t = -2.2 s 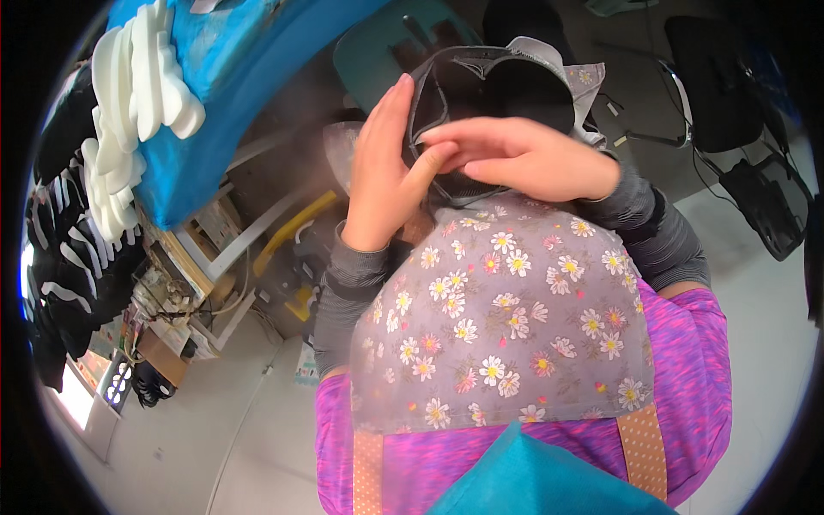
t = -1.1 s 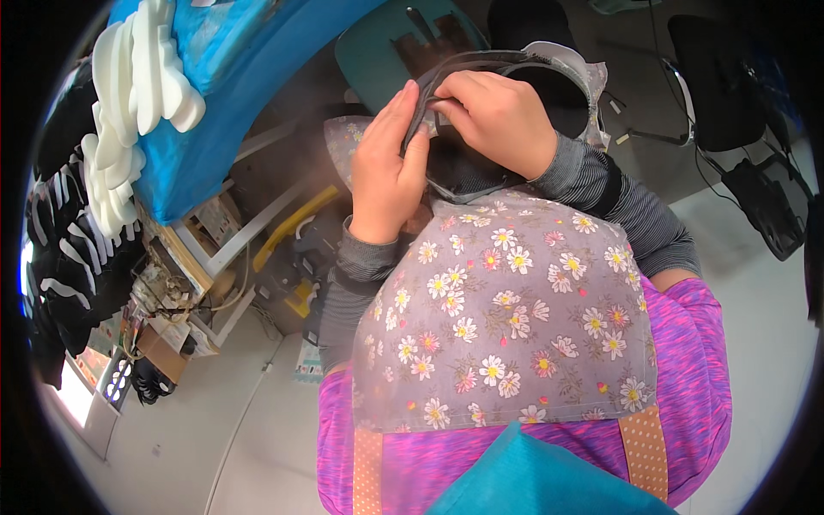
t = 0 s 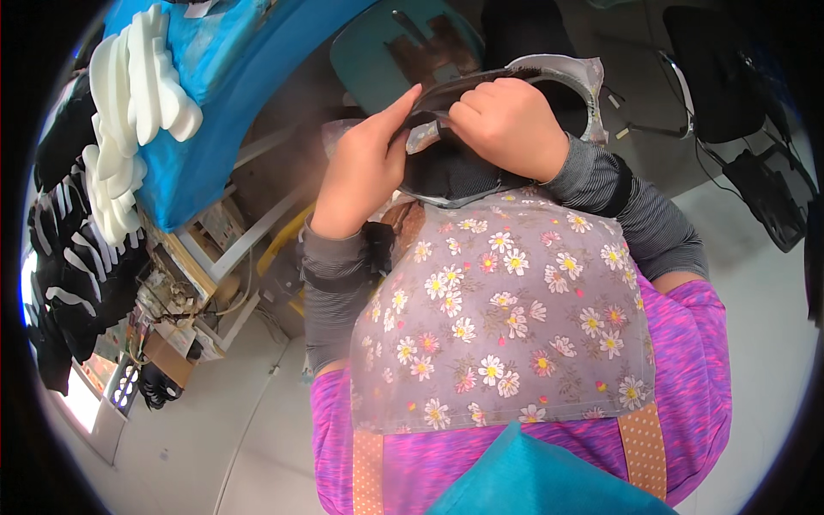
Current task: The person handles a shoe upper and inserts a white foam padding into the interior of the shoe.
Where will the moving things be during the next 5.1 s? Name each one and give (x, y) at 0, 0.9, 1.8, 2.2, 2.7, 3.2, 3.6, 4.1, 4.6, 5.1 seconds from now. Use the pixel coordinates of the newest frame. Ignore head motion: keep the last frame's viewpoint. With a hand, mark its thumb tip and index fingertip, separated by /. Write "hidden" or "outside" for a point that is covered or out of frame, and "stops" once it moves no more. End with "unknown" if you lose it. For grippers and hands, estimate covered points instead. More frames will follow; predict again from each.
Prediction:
black boot upper with white edge: (483, 135) (478, 135) (467, 133) (463, 129) (461, 121) (356, 101) (210, 164) (336, 205) (342, 200) (345, 197)
left hand: (405, 135)/(419, 87) (405, 122)/(417, 94) (424, 118)/(418, 94) (424, 110)/(417, 93) (427, 102)/(397, 104) (303, 125)/(289, 121) (233, 220)/(228, 209) (304, 204)/(287, 199) (305, 189)/(277, 202) (367, 197)/(357, 207)
right hand: (460, 124)/(473, 118) (477, 123)/(483, 116) (463, 109)/(472, 98) (453, 106)/(475, 81) (470, 49)/(494, 40) (399, 24)/outside (339, 116)/(349, 28) (389, 158)/(376, 145) (398, 158)/(392, 145) (394, 153)/(381, 142)

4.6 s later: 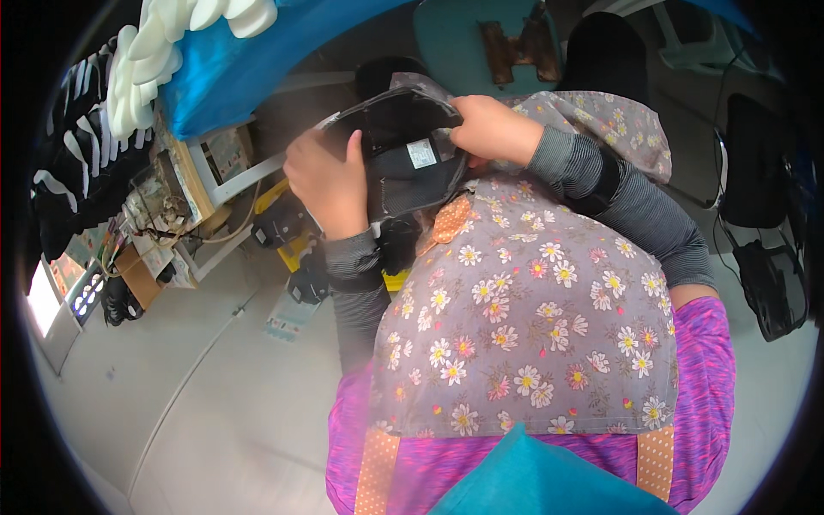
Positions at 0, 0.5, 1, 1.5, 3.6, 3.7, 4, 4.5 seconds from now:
black boot upper with white edge: (389, 157) (392, 155) (398, 149) (395, 140) (414, 148) stops
left hand: (354, 133)/(319, 137) (419, 162)/(403, 169) (409, 157)/(378, 169) (442, 139)/(444, 130) (438, 109)/(411, 119) (437, 109)/(410, 119) (423, 115)/(402, 117) (420, 112)/(394, 119)
right hand: (460, 134)/(454, 120) (457, 128)/(443, 112) (462, 127)/(451, 117) (469, 128)/(459, 117) (453, 121)/(434, 99) (454, 123)/(438, 101) (429, 112)/(433, 96) (433, 101)/(433, 92)

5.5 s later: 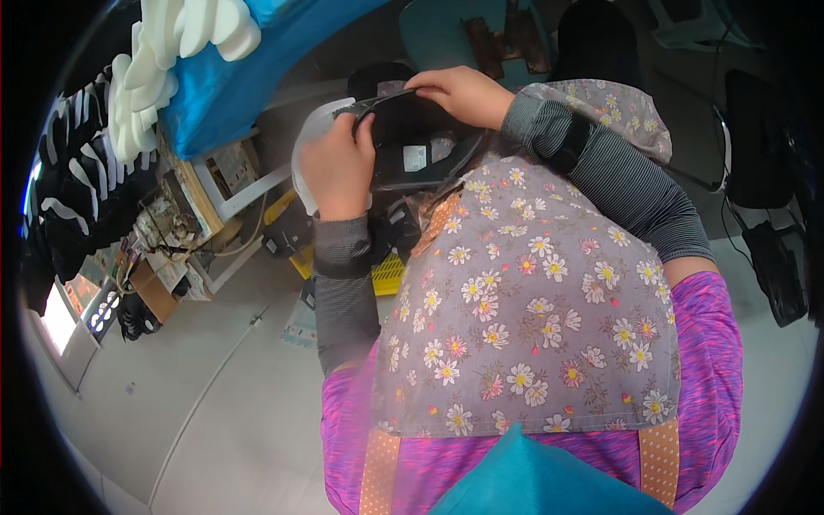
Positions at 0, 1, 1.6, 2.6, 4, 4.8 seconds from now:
black boot upper with white edge: (397, 144) (392, 150) (386, 153) (315, 73) (357, 94) (510, 46)
left hand: (370, 117)/(355, 130) (350, 139)/(325, 143) (329, 136)/(315, 138) (259, 148)/(256, 135) (409, 149)/(341, 92) (431, 95)/(410, 61)
right hand: (419, 93)/(410, 88) (388, 106)/(390, 96) (363, 126)/(377, 109) (349, 49)/(373, 11) (386, 74)/(392, 18) (472, 46)/outside

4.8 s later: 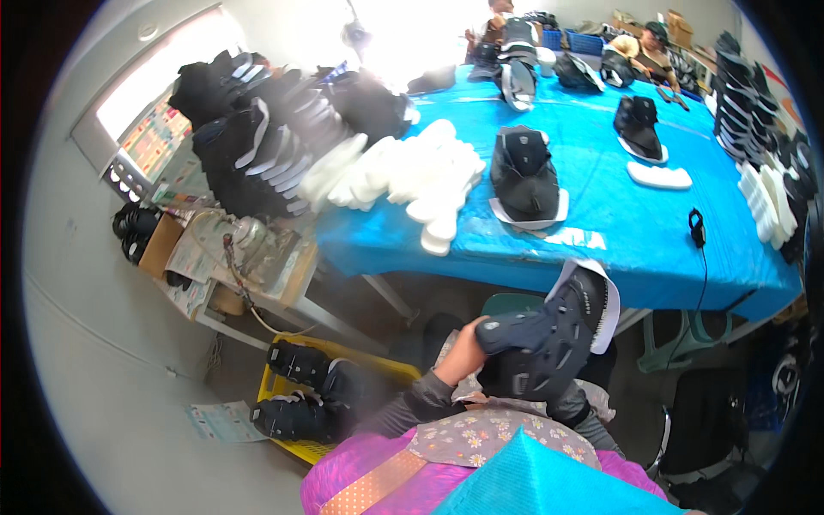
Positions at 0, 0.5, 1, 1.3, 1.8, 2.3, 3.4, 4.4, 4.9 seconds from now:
black boot upper with white edge: (547, 337) (541, 354) (538, 356) (540, 359) (539, 362) (531, 352) (436, 333) (557, 365) (599, 364)
left hand: (500, 344)/(501, 323) (502, 379)/(511, 359) (498, 379)/(506, 359) (498, 384)/(506, 356) (497, 386)/(506, 358) (489, 357)/(490, 338) (492, 294)/(493, 288) (524, 316)/(513, 273) (562, 346)/(560, 327)
right hand: (531, 331)/(555, 311) (520, 342)/(537, 315) (518, 353)/(530, 323) (526, 354)/(538, 326) (529, 353)/(543, 326) (545, 339)/(567, 322) (516, 329)/(542, 303) (553, 315)/(551, 295) (575, 298)/(591, 278)

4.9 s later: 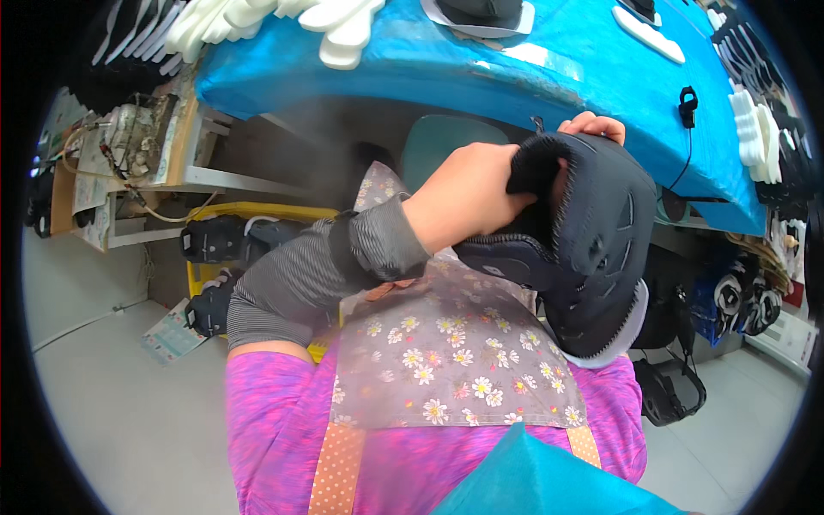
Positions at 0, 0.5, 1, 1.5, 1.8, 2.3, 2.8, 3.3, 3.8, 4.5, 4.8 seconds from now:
black boot upper with white edge: (579, 238) (581, 241) (580, 242) (555, 253) (552, 248) (544, 254) (541, 253) (527, 262) stops
left hand: (528, 202)/(523, 173) (526, 219)/(511, 201) (537, 201)/(542, 171) (506, 213)/(510, 197) (493, 238)/(483, 222) (487, 228)/(491, 219) (491, 234)/(474, 223) (470, 240)/(465, 233) (470, 238)/(469, 229) (470, 242)/(471, 237) (475, 251)/(471, 237)
right hand: (554, 139)/(575, 115) (586, 166)/(578, 143) (574, 178)/(591, 141) (519, 193)/(589, 144) (525, 180)/(542, 147) (502, 209)/(543, 138) (523, 181)/(525, 156) (484, 228)/(487, 217) (487, 236)/(486, 221) (476, 242)/(483, 210) (479, 238)/(492, 202)

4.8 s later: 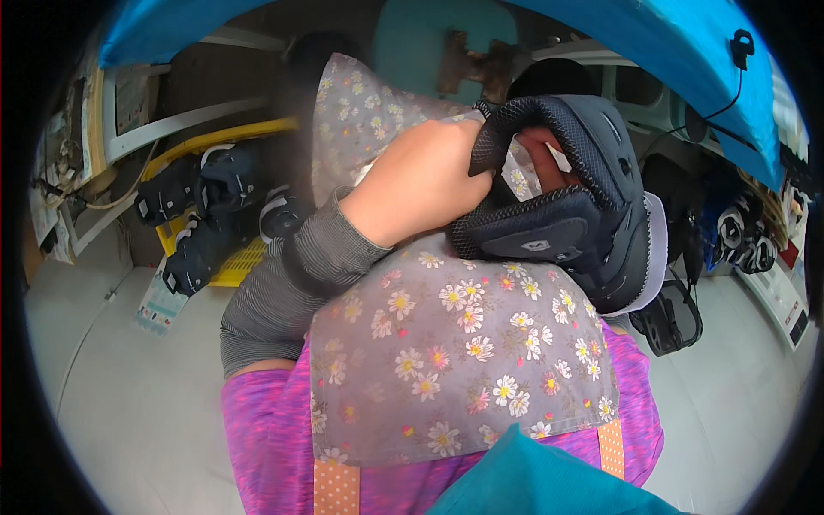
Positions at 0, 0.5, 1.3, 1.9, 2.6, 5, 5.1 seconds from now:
black boot upper with white edge: (566, 206) (567, 206) (591, 207) (620, 216) (606, 212) (604, 189) (608, 202)
left hand: (488, 176)/(481, 154) (483, 170)/(479, 142) (534, 157)/(503, 131) (567, 203)/(522, 176) (567, 187)/(571, 154) (538, 227)/(487, 199) (529, 222)/(497, 193)
right hand: (496, 162)/(516, 110) (514, 162)/(528, 93) (613, 151)/(610, 50) (620, 123)/(604, 103) (576, 117)/(550, 93) (593, 121)/(545, 63) (559, 142)/(557, 83)

